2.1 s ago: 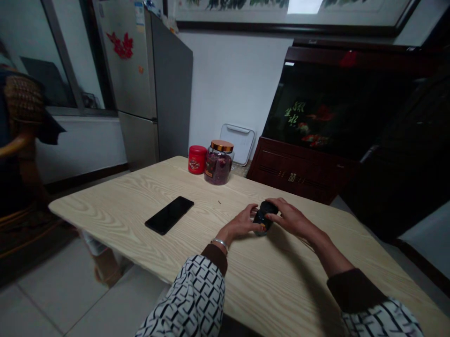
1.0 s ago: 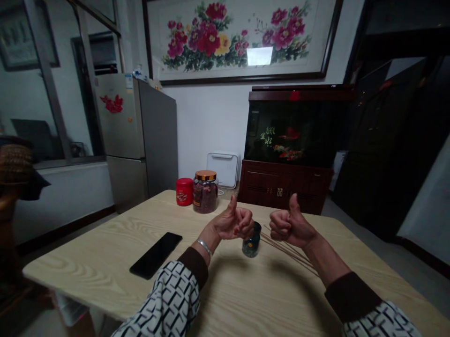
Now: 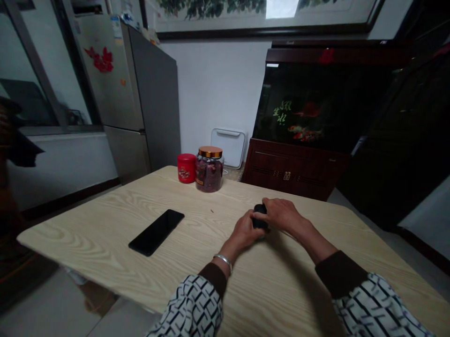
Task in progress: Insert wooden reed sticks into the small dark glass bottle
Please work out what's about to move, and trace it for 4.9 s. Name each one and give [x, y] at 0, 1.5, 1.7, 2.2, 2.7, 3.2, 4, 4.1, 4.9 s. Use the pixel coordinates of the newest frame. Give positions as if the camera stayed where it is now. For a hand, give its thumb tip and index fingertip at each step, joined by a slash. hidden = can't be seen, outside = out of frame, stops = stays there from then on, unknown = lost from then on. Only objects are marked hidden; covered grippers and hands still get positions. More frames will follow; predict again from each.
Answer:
round dark bottle cap: [260, 211] [287, 219] [276, 237] [273, 245] stops
wooden reed stick: hidden hidden hidden [297, 232] [298, 218] [296, 181] [272, 187] stops
right hand: [254, 213]/[264, 209] [279, 219]/[283, 209] [271, 243]/[277, 232] [300, 230]/[299, 233] [298, 217]/[298, 220] [288, 188]/[290, 189] [277, 206]/[276, 209] [284, 214]/[284, 216] [291, 221]/[294, 223]

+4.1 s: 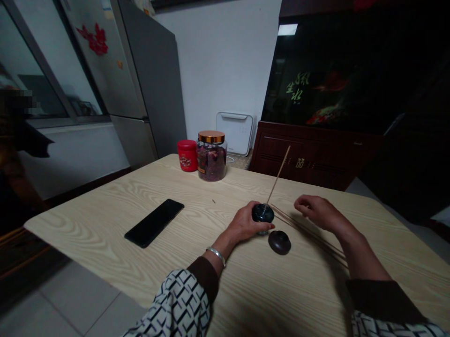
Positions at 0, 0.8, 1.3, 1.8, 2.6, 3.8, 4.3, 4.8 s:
wooden reed stick: hidden [308, 222] [325, 172] [286, 179] stops
wooden reed stick: hidden hidden hidden hidden [301, 228] [314, 171] [289, 178] [289, 178]
right hand: [295, 207]/[294, 210] [302, 215]/[306, 218] [319, 174]/[323, 176] [276, 192]/[279, 195] [296, 224]/[296, 226] [303, 179]/[306, 176] [292, 198]/[294, 201] [302, 230]/[301, 229]

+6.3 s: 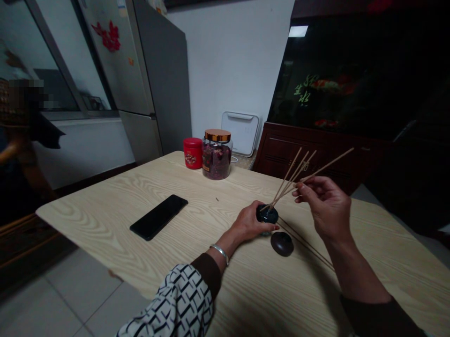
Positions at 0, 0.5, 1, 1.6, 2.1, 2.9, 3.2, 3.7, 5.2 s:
wooden reed stick: [311, 176] [297, 182] [292, 188] [292, 188] [292, 188] hidden hidden hidden hidden
wooden reed stick: hidden hidden [305, 237] [307, 208] [318, 178] [307, 174] [290, 177] [290, 177] hidden
right hand: [297, 185]/[303, 183] [286, 192]/[289, 192] [303, 231]/[303, 231] [308, 205]/[308, 207] [313, 183]/[316, 180] [293, 187]/[295, 188] [286, 206]/[286, 209] [301, 239]/[299, 236] [267, 219]/[269, 206]

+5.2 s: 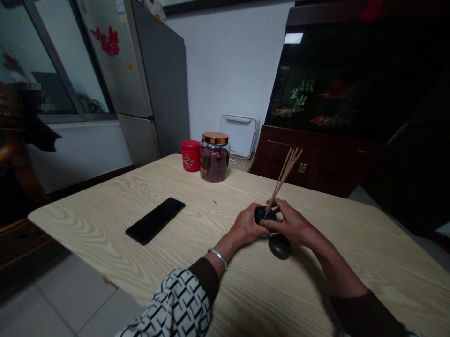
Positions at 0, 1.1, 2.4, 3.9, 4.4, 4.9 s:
small dark glass bottle: [264, 220] [269, 202] [269, 202] [262, 217] stops
round dark bottle cap: [280, 246] [280, 246] [280, 246] [280, 246] [281, 241] [266, 196]
left hand: [274, 231]/[265, 210] [268, 197]/[269, 161] [256, 197]/[256, 198] [273, 231]/[264, 206] [270, 231]/[264, 208] [271, 232]/[264, 210]
right hand: [265, 221]/[267, 208] [351, 191]/[344, 160] [282, 202]/[285, 194] [304, 236]/[302, 232] [283, 248]/[277, 229] [265, 200]/[273, 195]

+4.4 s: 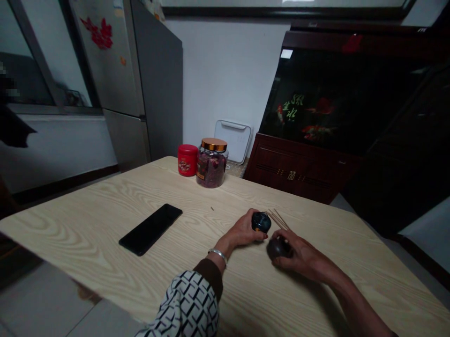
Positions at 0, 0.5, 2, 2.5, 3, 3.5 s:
round dark bottle cap: [279, 248] [266, 205] [266, 210] [266, 210] [266, 212] [269, 215]
right hand: [281, 256]/[276, 237] [266, 209]/[272, 204] [257, 211]/[267, 206] [265, 217]/[260, 203] [264, 214]/[264, 196] [265, 210]/[266, 193]

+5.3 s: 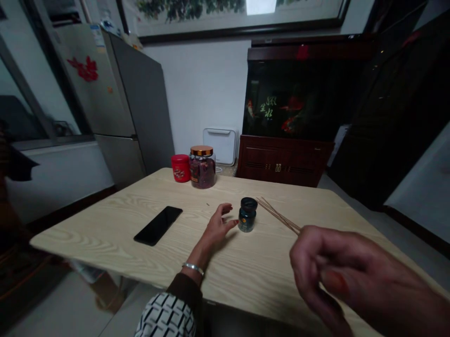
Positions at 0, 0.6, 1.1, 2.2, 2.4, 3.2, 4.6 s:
round dark bottle cap: [249, 204] [249, 204] [249, 204] [245, 202] [245, 202] [245, 201] [262, 231]
left hand: [238, 221]/[233, 208] [233, 201]/[225, 217] [217, 155]/[225, 187] [252, 223]/[249, 211] [252, 222]/[248, 210] [251, 223]/[248, 211] [253, 218]/[248, 206]

